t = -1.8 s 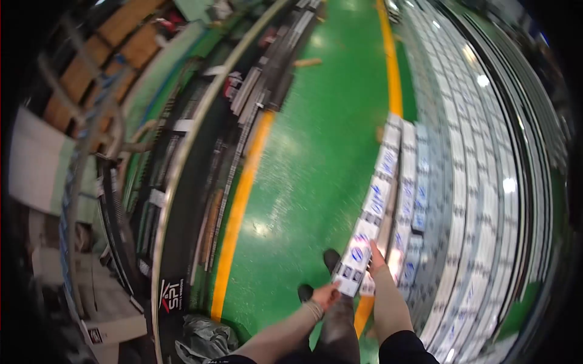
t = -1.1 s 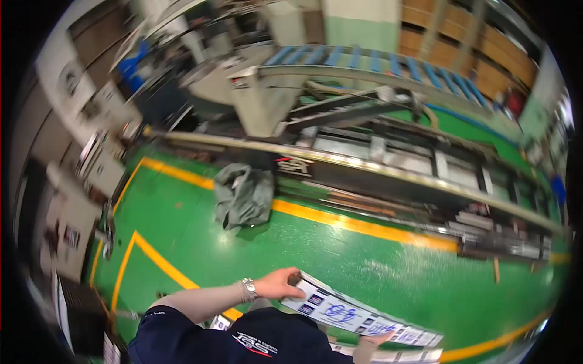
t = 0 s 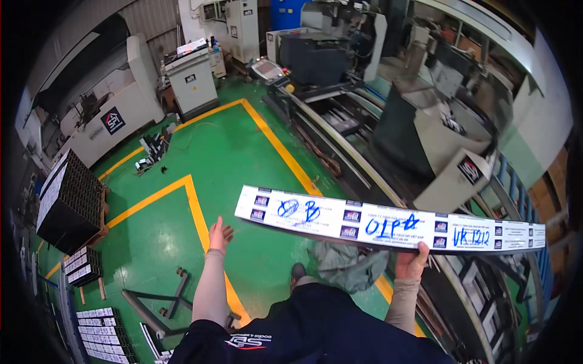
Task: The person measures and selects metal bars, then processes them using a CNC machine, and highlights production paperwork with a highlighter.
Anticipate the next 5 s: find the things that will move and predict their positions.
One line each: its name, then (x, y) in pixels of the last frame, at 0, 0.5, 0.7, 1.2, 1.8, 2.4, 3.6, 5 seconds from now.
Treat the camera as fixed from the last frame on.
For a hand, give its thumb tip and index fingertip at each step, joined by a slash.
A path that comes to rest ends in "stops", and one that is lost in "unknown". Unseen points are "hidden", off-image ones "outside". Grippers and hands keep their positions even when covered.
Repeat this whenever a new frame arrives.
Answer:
long black metal bar with white labelled film: (407, 228) (334, 60) (329, 44) (344, 38) (353, 39) (366, 42) (367, 41) (354, 35)
left hand: (219, 216)/(222, 221) (241, 242)/(240, 247) (240, 191)/(238, 195) (239, 122)/(239, 125) (257, 116)/(256, 123) (260, 98)/(258, 103) (258, 94)/(255, 100) (251, 92)/(250, 101)
right hand: (422, 244)/(420, 226) (344, 76)/(346, 74) (337, 54)/(339, 54) (349, 42)/(350, 43) (359, 43)/(360, 46) (370, 46)/(371, 56) (371, 47)/(373, 52) (361, 47)/(365, 40)

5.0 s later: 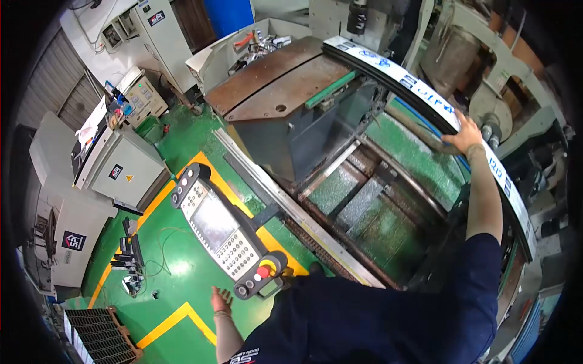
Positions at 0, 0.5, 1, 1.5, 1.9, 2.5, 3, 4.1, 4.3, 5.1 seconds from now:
left hand: (213, 286)/(219, 288) (172, 200)/(182, 196) (180, 195)/(184, 196) (174, 194)/(183, 192) (174, 195)/(183, 193) (173, 195)/(181, 194) (172, 197)/(181, 198) (177, 199)/(186, 201) stops
right hand: (448, 138)/(457, 109) (445, 138)/(457, 109) (445, 139)/(459, 113) (446, 137)/(454, 108) (446, 137)/(454, 106) (426, 149)/(447, 128) (253, 295)/(266, 294) (243, 290)/(259, 294) (243, 291)/(260, 293) (318, 155)/(342, 137)

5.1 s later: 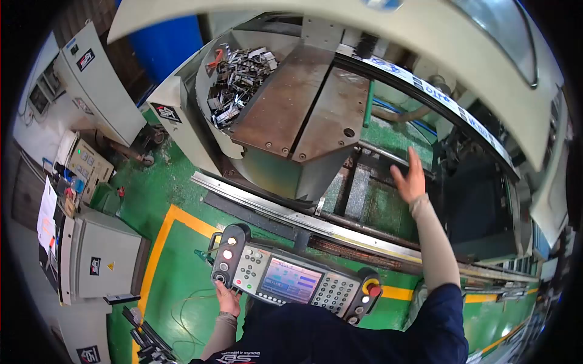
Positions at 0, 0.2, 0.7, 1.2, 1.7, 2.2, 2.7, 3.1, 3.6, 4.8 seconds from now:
long black metal bar with white labelled film: (448, 105) (448, 105) (435, 95) (437, 95) (436, 94) (437, 96) (436, 94) (433, 92) (432, 92) (440, 98)
right hand: (395, 169)/(412, 148) (391, 107)/(405, 90) (391, 85)/(402, 79) (392, 85)/(402, 79) (390, 84)/(401, 79) (391, 84)/(402, 77) (391, 85)/(401, 78) (367, 52)/(370, 30) (396, 72)/(407, 73) (397, 85)/(406, 84)

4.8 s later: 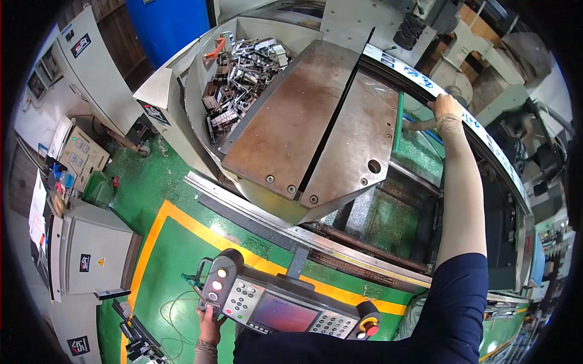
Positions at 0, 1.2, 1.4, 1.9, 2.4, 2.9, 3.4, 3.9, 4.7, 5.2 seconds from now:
right hand: (430, 105)/(440, 104) (402, 295)/(404, 296) (358, 348)/(368, 341) (347, 356)/(374, 344) (346, 353)/(374, 343) (345, 352)/(373, 340) stops

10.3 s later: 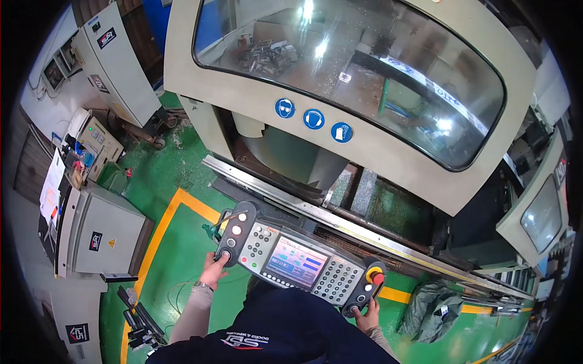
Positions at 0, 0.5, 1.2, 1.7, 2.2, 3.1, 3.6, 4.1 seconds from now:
green air blow gun with long nozzle: (211, 230) (211, 230) (211, 230) (211, 230) (211, 230) (208, 228) (206, 220) (307, 288)
left hand: (227, 254)/(221, 254) (228, 255)/(220, 253) (228, 254)/(221, 254) (227, 254)/(221, 254) (229, 255)/(219, 252) (223, 254)/(201, 224) (212, 229)/(205, 222) (232, 282)/(240, 262)
right hand: (352, 311)/(371, 296) (353, 311)/(371, 297) (353, 311)/(370, 297) (353, 311)/(371, 298) (353, 311)/(369, 300) (353, 308)/(346, 310) (229, 272)/(245, 264) (291, 282)/(314, 279)

